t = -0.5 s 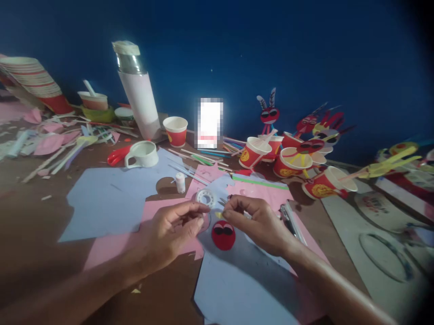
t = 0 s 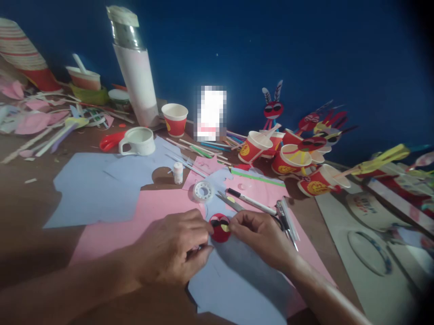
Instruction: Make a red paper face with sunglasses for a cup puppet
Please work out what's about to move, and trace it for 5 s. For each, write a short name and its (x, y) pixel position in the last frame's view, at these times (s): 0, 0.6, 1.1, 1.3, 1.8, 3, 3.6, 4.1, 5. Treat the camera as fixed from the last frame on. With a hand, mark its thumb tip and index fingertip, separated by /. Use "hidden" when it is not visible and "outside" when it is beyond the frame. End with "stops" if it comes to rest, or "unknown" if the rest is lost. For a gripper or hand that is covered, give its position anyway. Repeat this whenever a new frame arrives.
small yellow paper mouth piece: (225, 228) (221, 234) (219, 238) (219, 238) (219, 238) hidden hidden hidden (219, 237)
left hand: (205, 245)/(199, 255) (203, 230)/(213, 235) (203, 235)/(207, 243) (204, 234)/(207, 244) (203, 237)/(207, 246) (203, 241)/(216, 244) (204, 240)/(213, 245) (205, 242)/(210, 248) (204, 244)/(216, 245)
right hand: (230, 223)/(236, 234) (230, 233)/(230, 242) (227, 235)/(226, 243) (227, 235)/(225, 242) (228, 237)/(226, 243) (227, 236)/(226, 243) (227, 237)/(228, 244) (227, 238)/(230, 243) (235, 244)/(228, 242)

